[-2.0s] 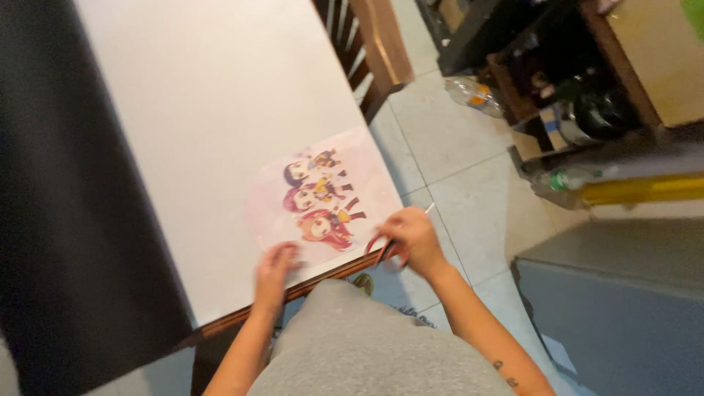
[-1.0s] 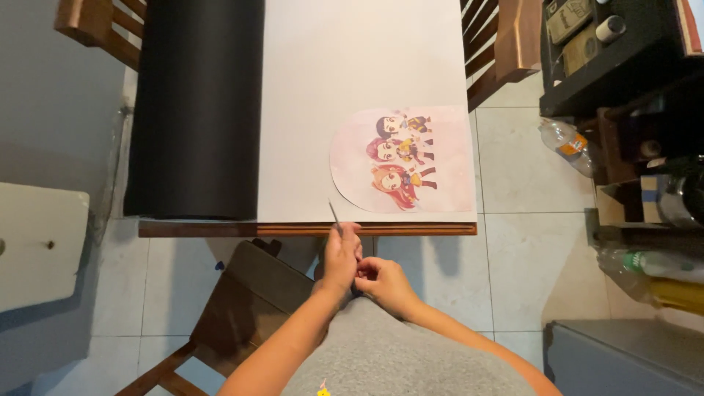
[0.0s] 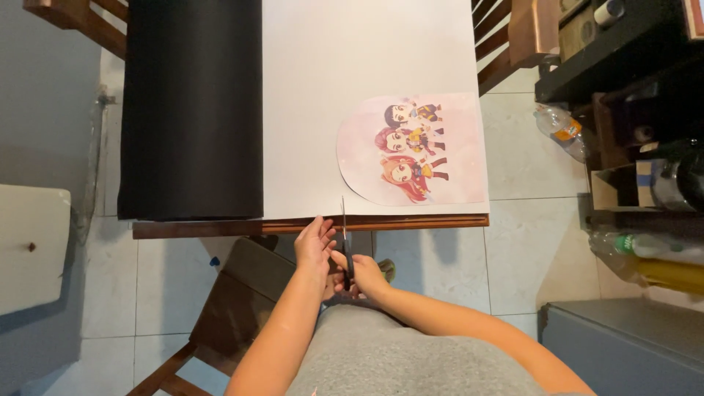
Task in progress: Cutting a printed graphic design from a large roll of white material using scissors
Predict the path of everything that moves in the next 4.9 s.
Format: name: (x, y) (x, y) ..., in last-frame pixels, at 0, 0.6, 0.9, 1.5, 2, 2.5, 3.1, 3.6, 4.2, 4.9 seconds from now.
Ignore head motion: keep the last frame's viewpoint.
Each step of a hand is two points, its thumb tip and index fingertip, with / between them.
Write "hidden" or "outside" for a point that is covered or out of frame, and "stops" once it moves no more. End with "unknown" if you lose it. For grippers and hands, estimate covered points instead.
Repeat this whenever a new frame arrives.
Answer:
black and red scissors: (347, 246) (338, 243) (337, 242) (335, 241) (334, 241) (334, 242) (335, 240) (334, 235) (334, 224) (333, 213)
roll of white material with black backing: (306, 110) (304, 106) (303, 108) (302, 113) (302, 114) (302, 116) (305, 108) (308, 98) (306, 94) (311, 69)
right hand: (329, 253)/(338, 270) (319, 249)/(330, 267) (321, 253)/(330, 268) (319, 252)/(328, 267) (321, 254)/(327, 268) (322, 253)/(327, 271) (327, 258)/(330, 274) (325, 253)/(325, 265) (328, 245)/(325, 257) (317, 217)/(326, 246)

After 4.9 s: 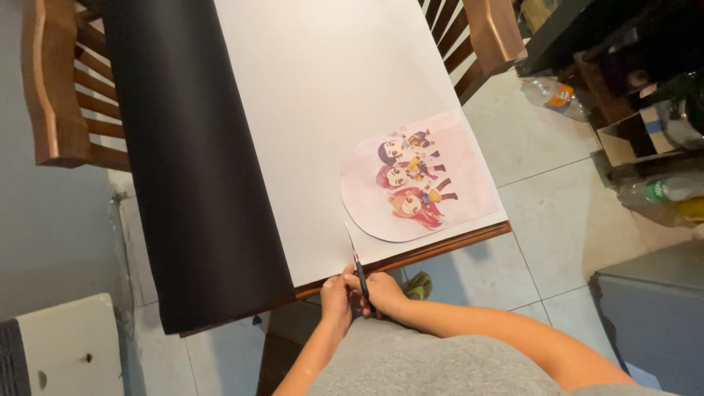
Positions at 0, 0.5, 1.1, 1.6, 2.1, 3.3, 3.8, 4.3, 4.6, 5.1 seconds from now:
black and red scissors: (359, 267) (353, 255) (351, 246) (350, 238) (348, 236) (341, 214) (340, 212) (337, 206) (335, 203) (333, 192)
roll of white material with black backing: (299, 137) (295, 137) (294, 130) (294, 129) (292, 128) (292, 124) (289, 119) (288, 113) (287, 105) (286, 104)
left hand: (352, 266)/(353, 279) (353, 268)/(354, 279) (353, 269)/(353, 283) (352, 265)/(353, 279) (351, 267)/(352, 279) (355, 268)/(362, 276) (348, 277)/(349, 282) (362, 279)/(363, 246) (349, 255)/(357, 240) (351, 254)/(362, 238)
right hand: (345, 276)/(361, 302) (339, 266)/(355, 288) (335, 258)/(355, 281) (332, 246)/(353, 274) (330, 245)/(352, 270) (322, 225)/(343, 241) (323, 223)/(339, 238) (320, 215)/(338, 232) (318, 211)/(334, 234) (314, 199)/(333, 218)

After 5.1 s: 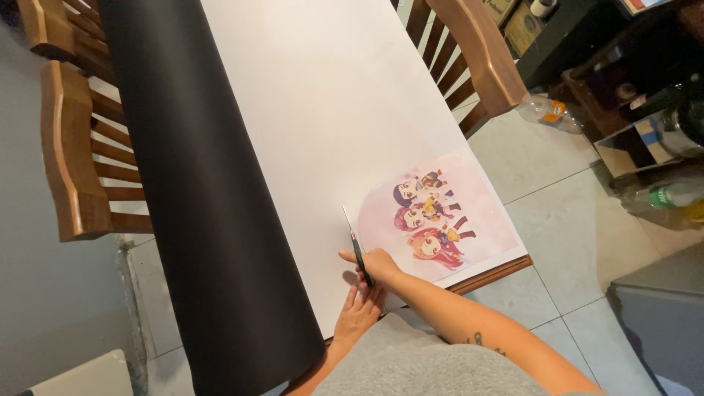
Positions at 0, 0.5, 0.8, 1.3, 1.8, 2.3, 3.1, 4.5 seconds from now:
black and red scissors: (356, 244) (353, 237) (353, 236) (349, 229) (345, 220) (345, 225) (338, 209) (329, 189)
left hand: (376, 299)/(386, 283) (380, 305)/(385, 286) (379, 302)/(385, 286) (381, 300)/(386, 286) (383, 306)/(386, 293) (384, 294)/(387, 274) (397, 283)/(381, 247) (396, 283)/(382, 250)
right hand: (339, 252)/(359, 270) (337, 246)/(357, 262) (338, 248)/(357, 264) (333, 237)/(352, 254) (328, 230)/(347, 247) (330, 236)/(346, 249) (320, 217)/(339, 231) (313, 196)/(334, 210)

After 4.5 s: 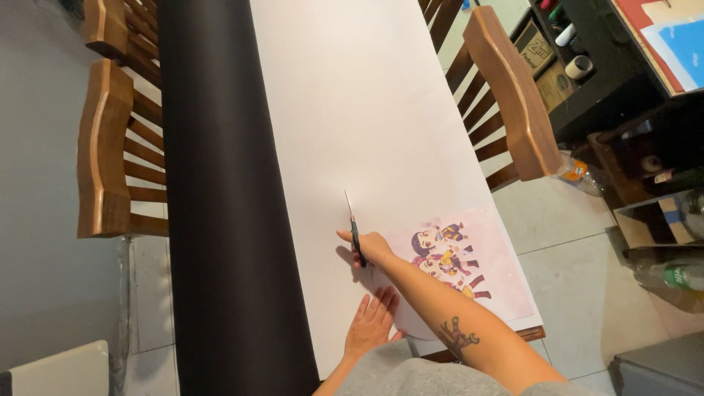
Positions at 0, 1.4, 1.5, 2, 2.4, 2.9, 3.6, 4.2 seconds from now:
black and red scissors: (354, 227) (350, 210) (350, 210) (348, 201) (355, 222) (521, 257) (508, 260) (475, 206)
pink cartoon print cutout: (451, 267) (451, 267) (451, 267) (451, 267) (451, 267) (443, 277) (449, 276) (410, 163)
left hand: (404, 331)/(395, 295) (408, 331)/(396, 296) (408, 329)/(396, 296) (409, 330)/(397, 297) (408, 328)/(397, 299) (388, 288)/(363, 274) (393, 276)/(382, 272) (359, 164)/(355, 164)
right hand: (337, 232)/(356, 249) (334, 217)/(352, 232) (335, 218)/(353, 233) (332, 209)/(350, 223) (342, 232)/(361, 252) (506, 273)/(526, 269) (518, 275)/(522, 266) (468, 215)/(486, 198)

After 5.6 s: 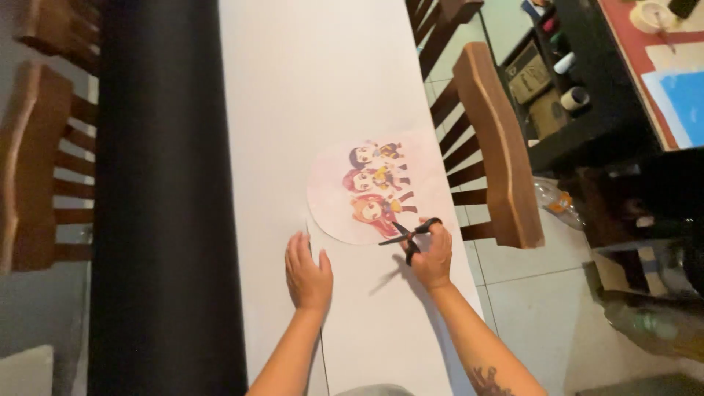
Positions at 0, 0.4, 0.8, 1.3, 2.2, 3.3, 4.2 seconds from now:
black and red scissors: (408, 235) (315, 288) (303, 254) (302, 242) (299, 230) (298, 215) (296, 203)
left hand: (320, 254)/(306, 237) (328, 324)/(314, 292) (326, 314)/(316, 295) (325, 313)/(315, 290) stops
right hand: (400, 238)/(421, 224) (299, 296)/(309, 318) (285, 261)/(297, 279) (284, 248)/(301, 265) (280, 235)/(297, 253) (281, 220)/(297, 235) (280, 209)/(296, 222)

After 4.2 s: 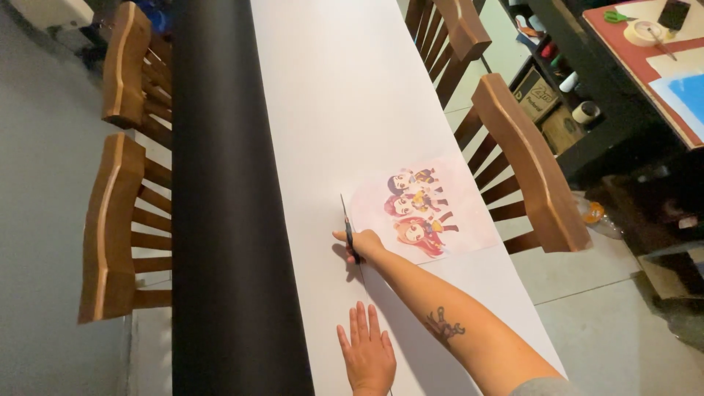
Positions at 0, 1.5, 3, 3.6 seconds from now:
black and red scissors: (348, 227) (343, 209) (339, 198) (337, 190)
right hand: (333, 234)/(349, 245) (327, 214)/(343, 228) (323, 204)/(339, 214) (321, 197)/(340, 208)

